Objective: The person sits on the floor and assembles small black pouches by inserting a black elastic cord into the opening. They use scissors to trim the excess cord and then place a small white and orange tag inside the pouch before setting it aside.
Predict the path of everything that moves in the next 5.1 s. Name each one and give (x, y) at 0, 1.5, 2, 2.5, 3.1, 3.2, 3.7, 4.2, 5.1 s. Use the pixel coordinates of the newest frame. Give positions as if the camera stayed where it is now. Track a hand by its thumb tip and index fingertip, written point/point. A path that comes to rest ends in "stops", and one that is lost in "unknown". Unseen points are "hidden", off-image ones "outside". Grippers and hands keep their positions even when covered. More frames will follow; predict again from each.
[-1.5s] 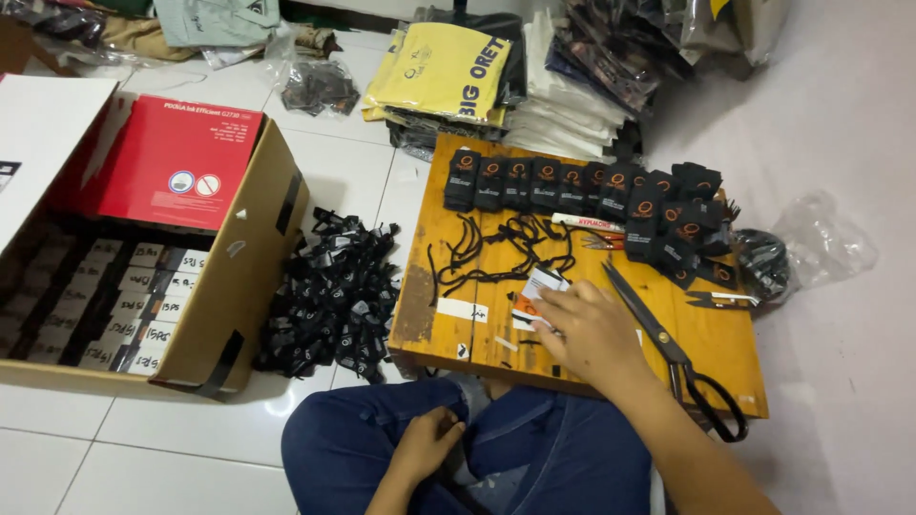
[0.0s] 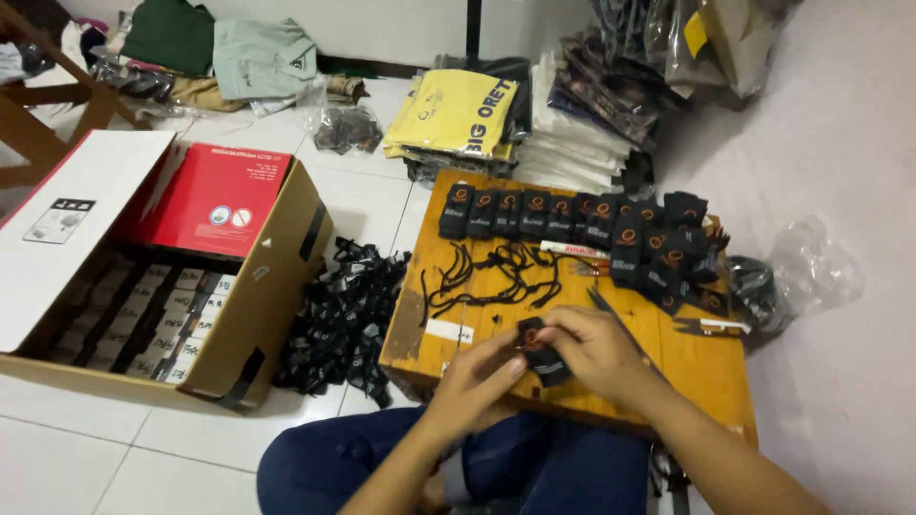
stack of black fabric labels: (541, 353) (524, 311) (530, 310) (533, 324) (539, 324) (539, 324) (535, 322) (504, 326) (521, 320)
small white-backed label: hidden (544, 264) (544, 264) (544, 264) (544, 264) (544, 264) (544, 264) (544, 264) (572, 265)
left hand: (517, 369)/(524, 337) (521, 314)/(535, 326) (528, 315)/(541, 343) (525, 327)/(536, 332) (533, 325)/(541, 335) (535, 325)/(541, 333) (528, 321)/(544, 328) (498, 314)/(507, 314) (516, 322)/(526, 314)
right hand: (547, 334)/(544, 339) (551, 292)/(543, 289) (544, 298)/(544, 293) (670, 306)/(696, 312) (673, 313)/(684, 313) (670, 310)/(677, 306) (663, 256)/(683, 246) (565, 322)/(575, 318) (581, 270)/(584, 261)

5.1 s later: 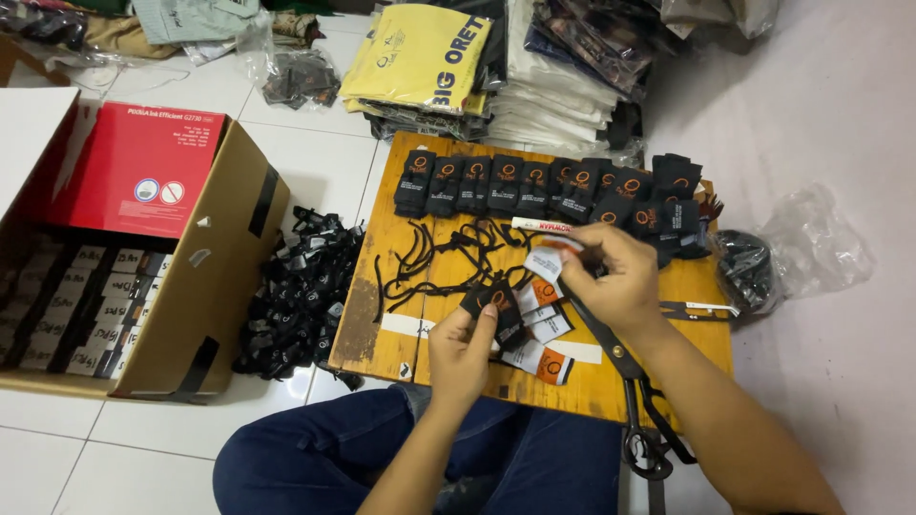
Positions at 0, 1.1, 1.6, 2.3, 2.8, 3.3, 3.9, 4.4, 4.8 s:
stack of black fabric labels: (494, 310) (498, 303) (495, 302) (467, 302) (488, 303) (484, 303) (498, 304) (488, 303) (462, 302)
white, orange and black label: (537, 296) (537, 296) (537, 296) (537, 296) hidden hidden hidden hidden (518, 311)
left hand: (489, 314)/(500, 303) (485, 307)/(503, 307) (493, 306)/(500, 304) (470, 289)/(479, 276) (482, 305)/(494, 309) (483, 301)/(495, 289) (485, 304)/(508, 309) (468, 304)/(490, 294) (443, 296)/(464, 281)
right hand: (561, 255)/(565, 245) (519, 294)/(515, 279) (524, 288)/(525, 280) (539, 304)/(534, 296) (543, 334)/(523, 317) (515, 300)/(505, 275) (516, 303)/(523, 292) (502, 308)/(537, 316) (520, 325)/(517, 303)

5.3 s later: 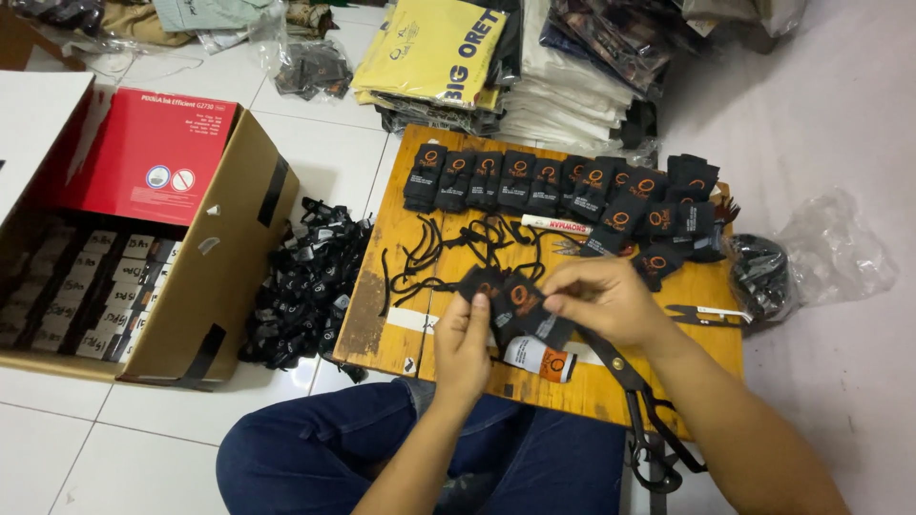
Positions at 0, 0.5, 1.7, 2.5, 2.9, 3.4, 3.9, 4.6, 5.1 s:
stack of black fabric labels: (490, 298) (501, 301) (497, 302) (499, 308) (510, 305) (471, 298) (492, 303) stops
white, orange and black label: (541, 359) (541, 359) (541, 359) (541, 359) (541, 359) (540, 354) (529, 284) hidden hidden
white, orange and black label: (537, 310) (517, 305) hidden hidden hidden hidden hidden hidden hidden
left hand: (477, 299)/(495, 282) (479, 305)/(500, 289) (467, 299)/(495, 285) (476, 301)/(493, 276) (491, 304)/(509, 277) (454, 292)/(467, 275) (482, 300)/(493, 282) (485, 303)/(500, 283) (477, 292)/(494, 276)
right hand: (547, 308)/(545, 301) (524, 295)/(521, 273) (520, 307)/(499, 286) (525, 291)/(517, 282) (521, 287)/(514, 256) (530, 346)/(534, 330) (541, 335)/(542, 294) (515, 320)/(500, 301) (522, 322)/(511, 320)

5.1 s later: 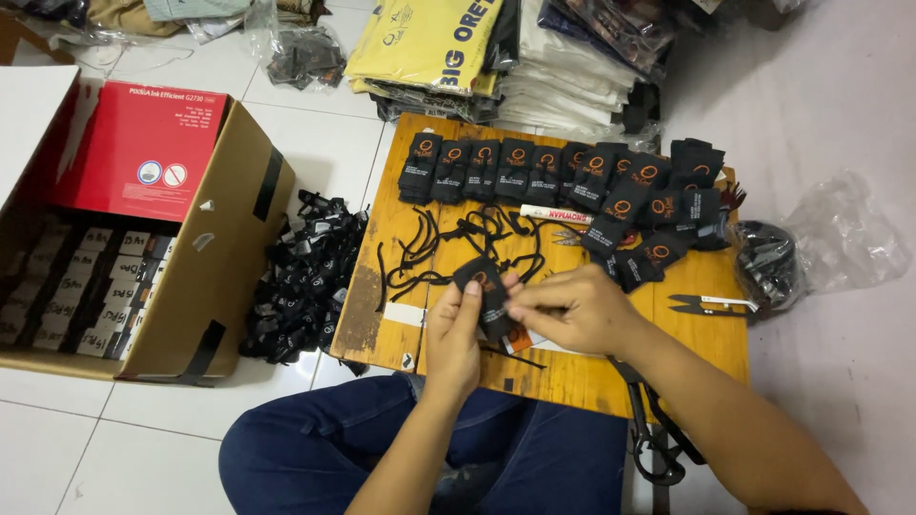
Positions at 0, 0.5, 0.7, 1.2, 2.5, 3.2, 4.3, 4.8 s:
stack of black fabric labels: (485, 295) (478, 294) (478, 293) (496, 292) (500, 302) (520, 300) stops
left hand: (473, 283)/(491, 266) (462, 284)/(476, 263) (463, 284)/(479, 263) (489, 294)/(511, 288) (482, 293)/(502, 280) (530, 306)/(517, 262) (516, 306)/(518, 278) (513, 301)/(519, 288)
right hand: (519, 313)/(507, 312) (537, 314)/(542, 312) (560, 256)/(553, 246) (511, 291)/(502, 287) (509, 310)/(510, 287) (533, 298)/(525, 290) (530, 309)/(529, 285) (526, 301)/(521, 287)

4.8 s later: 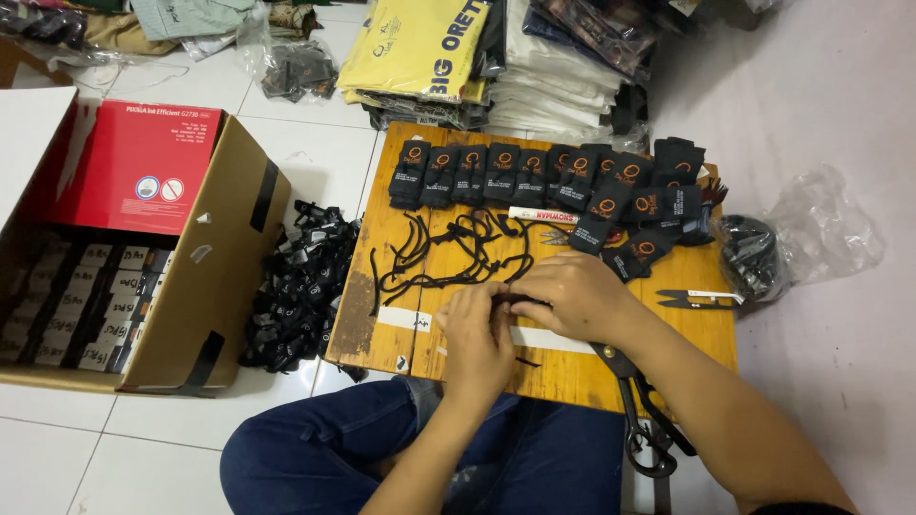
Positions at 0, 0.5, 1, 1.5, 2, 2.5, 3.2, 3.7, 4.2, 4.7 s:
stack of black fabric labels: (512, 300) (500, 299) (493, 306) (465, 312) (465, 312) (455, 311) (431, 300) (433, 304) stops
clear plastic bag of labels: (789, 243) (789, 243) (789, 243) (789, 243) (764, 252) (663, 308) (553, 283) (611, 250) (623, 277) (725, 323)
bunch of white and orange labels: hidden hidden hidden hidden hidden hidden hidden hidden (498, 322) (531, 320)
left hand: (504, 305)/(509, 292) (504, 308)/(492, 276) (477, 286)/(514, 274) (444, 287)/(474, 293) (447, 284)/(480, 293) (448, 285)/(479, 295) (410, 276)/(438, 277) (410, 278)/(440, 279) (413, 277)/(444, 279) (422, 281)/(452, 285)
right hand: (517, 305)/(512, 291) (521, 294)/(510, 289) (508, 324)/(505, 300) (870, 327)/(859, 323) (773, 253)/(750, 250) (663, 347)/(754, 242) (656, 264)/(626, 227) (645, 245)/(626, 226) (655, 230)/(639, 223) unknown

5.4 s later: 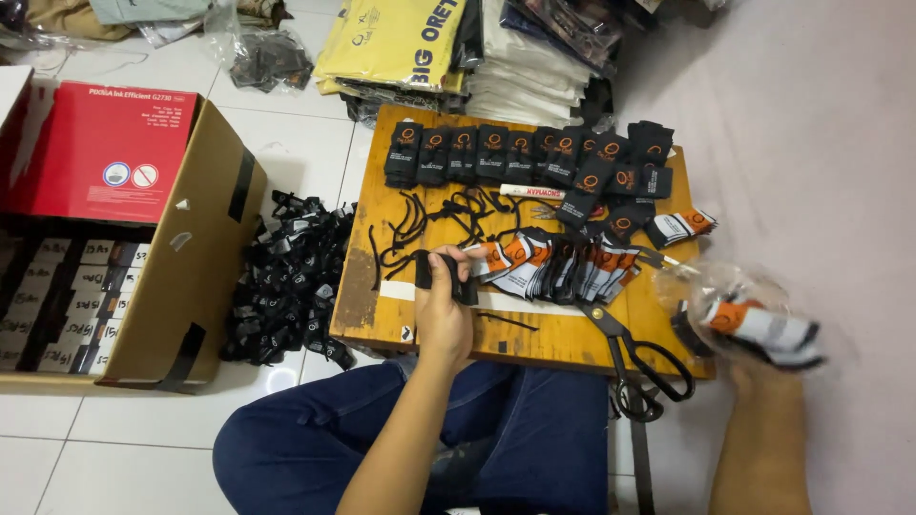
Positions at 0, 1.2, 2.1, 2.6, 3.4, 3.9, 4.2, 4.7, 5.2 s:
stack of black fabric labels: (447, 278) (448, 284) (444, 288) (432, 285) (462, 424) (478, 437) (477, 433) (481, 438) (445, 416)
clear plastic bag of labels: (751, 323) (756, 270) (687, 239) (693, 288) stops
left hand: (426, 256)/(460, 262) (432, 261)/(464, 266) (417, 272)/(460, 260) (399, 268)/(442, 257) (458, 383)/(489, 411) (483, 417)/(502, 428) (477, 407)/(508, 416) (502, 428)/(513, 445) (445, 394)/(490, 406)
right hand: (722, 318)/(725, 297) (773, 282)/(764, 283) (628, 255)/(630, 228) (515, 267)/(500, 260) (513, 454)/(484, 454) (482, 412)/(479, 390) (493, 437)/(505, 406) (497, 425)/(478, 400) (499, 420)/(501, 389)

